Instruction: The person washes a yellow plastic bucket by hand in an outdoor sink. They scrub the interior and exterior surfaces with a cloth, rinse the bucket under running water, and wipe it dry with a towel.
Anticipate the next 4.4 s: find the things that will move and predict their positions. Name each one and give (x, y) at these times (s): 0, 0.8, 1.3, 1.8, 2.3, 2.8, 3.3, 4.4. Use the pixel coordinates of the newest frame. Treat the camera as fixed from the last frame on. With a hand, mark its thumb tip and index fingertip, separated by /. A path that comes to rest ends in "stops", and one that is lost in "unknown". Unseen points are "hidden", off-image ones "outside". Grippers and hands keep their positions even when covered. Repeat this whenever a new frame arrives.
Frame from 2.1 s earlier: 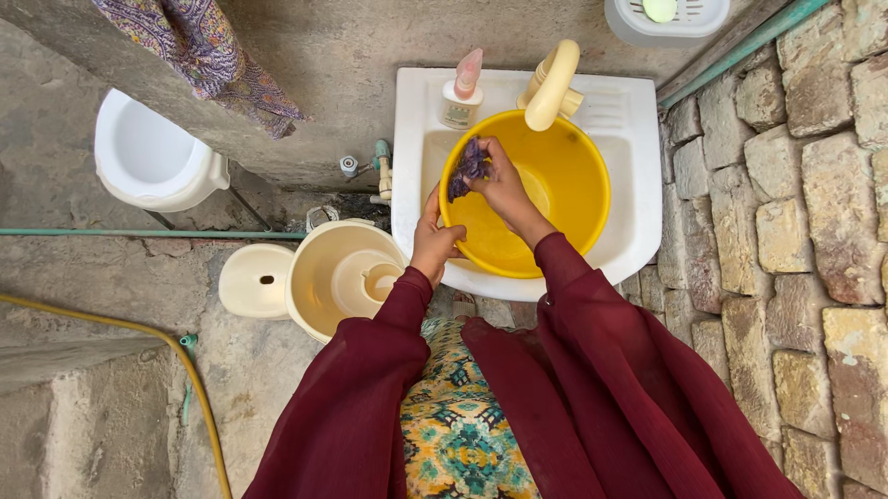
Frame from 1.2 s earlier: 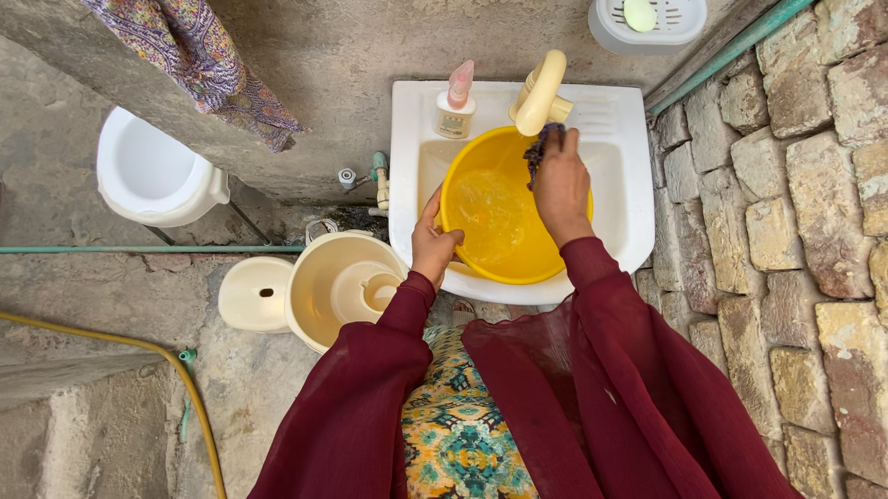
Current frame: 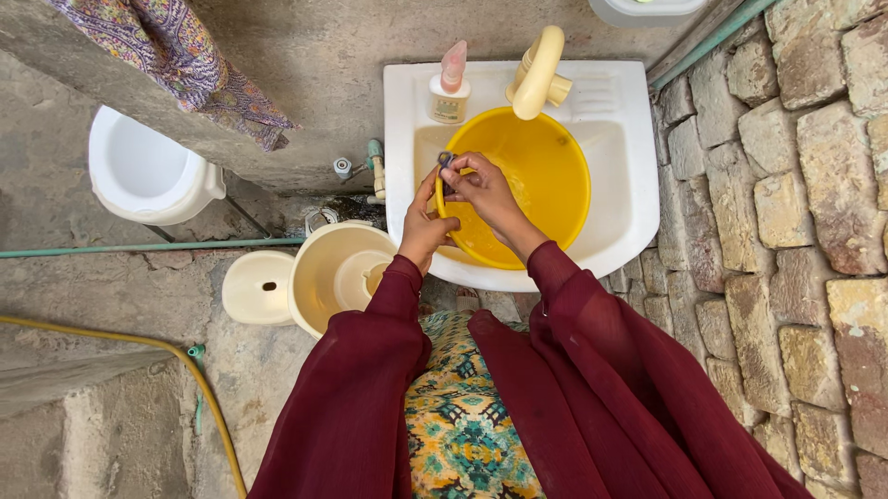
yellow plastic bucket: (515, 189) (504, 191) (510, 197) (503, 196) stops
small purple patterned cloth: (448, 169) (508, 246) (464, 233) (502, 220) (443, 201) (443, 187) (488, 205) (468, 198)
left hand: (457, 223)/(439, 165) (441, 210)/(434, 165) (446, 218)/(437, 172) (440, 218)/(430, 174) (440, 218)/(431, 175) (436, 218)/(422, 177) (437, 219)/(421, 176) (441, 220)/(429, 172)
right hand: (447, 177)/(448, 177) (534, 252)/(538, 244) (466, 243)/(454, 241) (458, 243)/(452, 240) (454, 217)/(435, 184) (472, 200)/(454, 168) (501, 174)/(495, 166) (477, 196)/(467, 185)

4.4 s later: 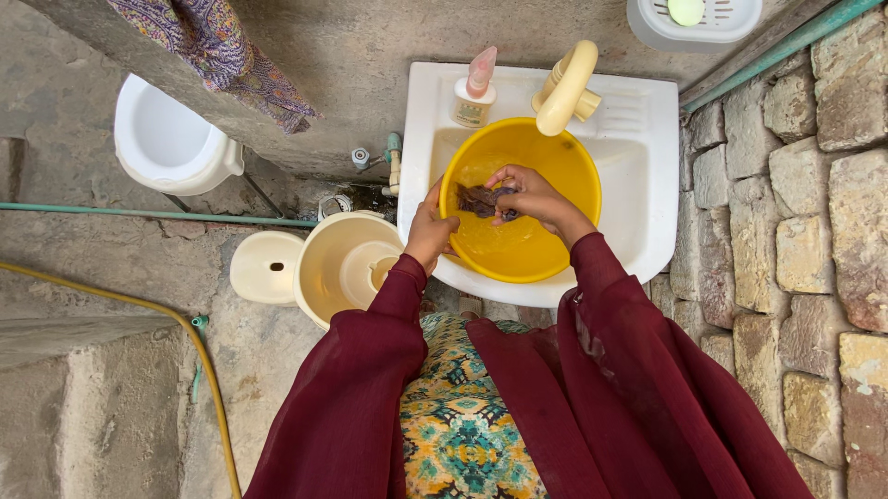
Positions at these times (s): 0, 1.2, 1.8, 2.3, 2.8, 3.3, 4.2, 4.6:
yellow plastic bucket: (520, 200) (516, 199) (519, 202) (526, 203) (538, 198) (542, 196) (570, 192) (557, 183)
small purple patterned cloth: (487, 202) (473, 217) (512, 238) (479, 242) (549, 205) hidden hidden hidden
left hand: (457, 222)/(450, 171) (449, 222)/(444, 170) (456, 227)/(449, 176) (469, 213)/(463, 167) (509, 209)/(508, 149) (535, 197)/(529, 159) (507, 145)/(486, 154) (535, 166)/(495, 139)
right hand: (497, 202)/(488, 189) (494, 247)/(490, 245) (507, 219)/(507, 192) (467, 213)/(459, 219) (565, 164)/(545, 171) (598, 174)/(580, 175) (656, 199)/(632, 194) (549, 193)/(556, 204)

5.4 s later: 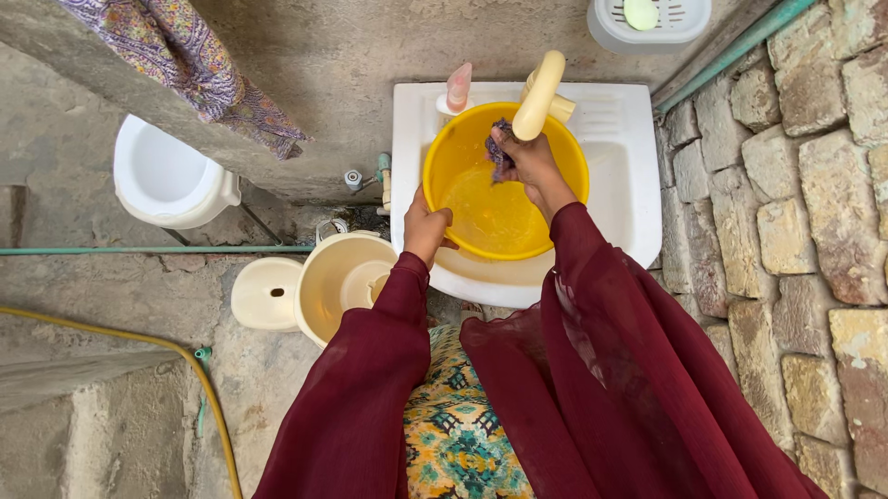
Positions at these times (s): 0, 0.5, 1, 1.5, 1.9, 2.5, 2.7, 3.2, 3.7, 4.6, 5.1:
yellow plastic bucket: (505, 182) (510, 186) (506, 182) (506, 190) (507, 194) (501, 196) (500, 194) (500, 193) (500, 189) (507, 199) (497, 208)
small purple patterned cloth: (499, 151) (500, 160) (497, 153) (499, 158) (504, 172) (509, 159) (502, 149) (503, 159) (582, 113) (574, 121) (566, 126)
left hand: (448, 215)/(435, 175) (452, 221)/(440, 179) (451, 222)/(436, 182) (451, 227)/(439, 187) (452, 229)/(440, 189) (447, 231)/(435, 193) (448, 232)/(433, 193) (448, 231)/(432, 190) (440, 212)/(427, 173) (439, 215)/(430, 186) (430, 231)/(416, 206)
right hand: (496, 135)/(499, 136) (486, 153)/(491, 137) (482, 152)/(485, 127) (498, 131)/(500, 113) (505, 95)/(514, 135) (527, 108)/(512, 128) (513, 118)/(498, 127) (498, 102)/(505, 137) (564, 112)/(578, 64) (557, 111)/(561, 110) (542, 111)/(559, 90)

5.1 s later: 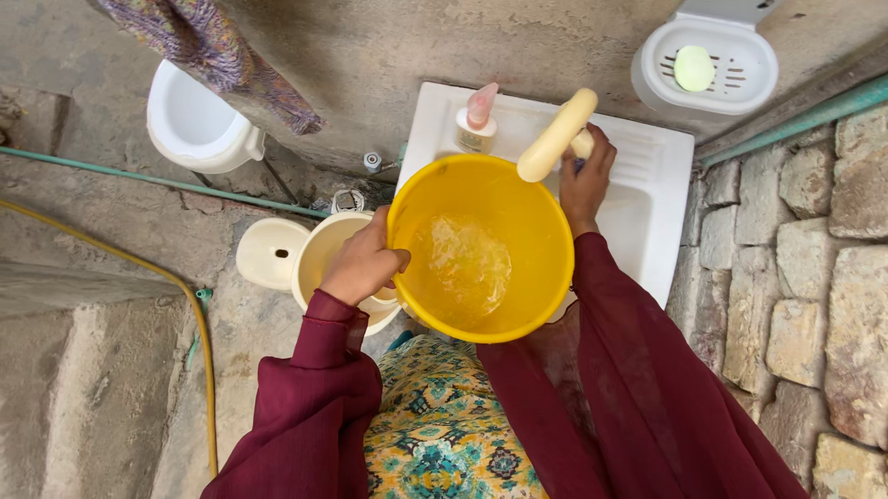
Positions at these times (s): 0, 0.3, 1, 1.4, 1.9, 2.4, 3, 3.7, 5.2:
yellow plastic bucket: (480, 248) (464, 260) (436, 300) (473, 277) (466, 258) (444, 236) (450, 243) (425, 228) (421, 244)
small purple patterned cloth: (592, 164) (588, 164) (585, 237) (596, 264) (582, 265) (566, 266) (573, 244) hidden (590, 162)
left hand: (403, 257)/(400, 224) (388, 256)/(366, 181) (453, 302)/(403, 280) (436, 200)/(408, 223) (392, 179)/(412, 185) (348, 189)/(376, 183) (358, 212)/(390, 201) (354, 232)/(383, 218) (347, 245)/(370, 234)
right hand: (564, 147)/(588, 129) (595, 126)/(588, 140) (609, 206)/(580, 219) (593, 246)/(623, 230) (651, 251)/(614, 276) (620, 230)/(598, 251) (567, 225)/(580, 203) (569, 197)/(557, 242) (576, 167)/(603, 138)

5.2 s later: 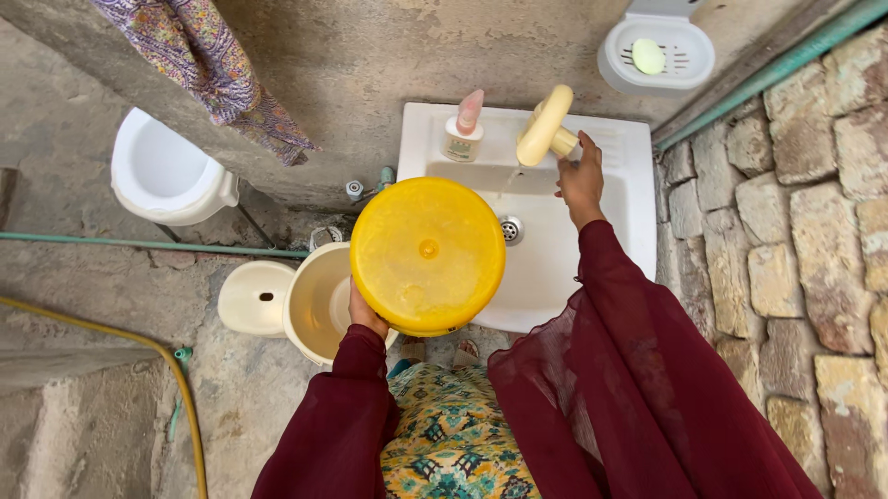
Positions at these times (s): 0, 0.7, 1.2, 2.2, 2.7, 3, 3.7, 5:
yellow plastic bucket: (427, 256) (439, 266) (444, 230) (435, 256) (434, 295) (418, 308) (393, 305) (400, 304)
small purple patterned cloth: (573, 155) (579, 164) (579, 180) (513, 324) (478, 357) (553, 288) (409, 318) (399, 298)
left hand: (356, 267)/(376, 255) (357, 279)/(374, 268) (342, 251)/(367, 246) (320, 266)/(350, 254) (324, 289)/(362, 281) (319, 289)/(353, 281) (334, 276)/(366, 278) (353, 281)/(379, 274)
right hand: (562, 161)/(580, 133) (580, 139)/(582, 139) (593, 140)/(577, 158) (496, 322)/(507, 296) (457, 372)/(472, 336) (545, 276)/(557, 254) (408, 301)/(411, 291) (423, 309)/(438, 320)

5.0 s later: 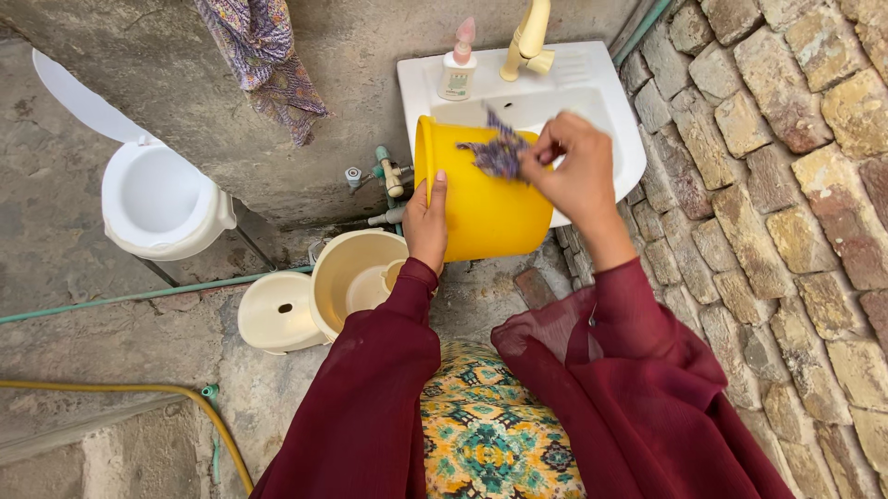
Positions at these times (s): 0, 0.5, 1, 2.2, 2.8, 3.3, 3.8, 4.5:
yellow plastic bucket: (480, 191) (484, 191) (494, 188) (474, 192) (461, 201) (465, 196) (464, 211) (445, 216)
small purple patterned cloth: (499, 151) (534, 138) (472, 155) (526, 150) (522, 154) (474, 199) (451, 212) (502, 195)
left hand: (438, 175)/(450, 178) (447, 178)/(452, 185) (443, 182)/(445, 191) (435, 165)/(448, 173) (412, 160)/(438, 165) (396, 144)/(435, 142) (409, 191)/(445, 189) (373, 174)/(410, 173)
right hand: (522, 154)/(541, 154) (537, 148)/(534, 127) (466, 179)/(452, 146) (535, 167)/(528, 139) (516, 179)/(506, 151) (465, 222)/(451, 185) (441, 238)/(424, 203) (507, 201)/(493, 166)

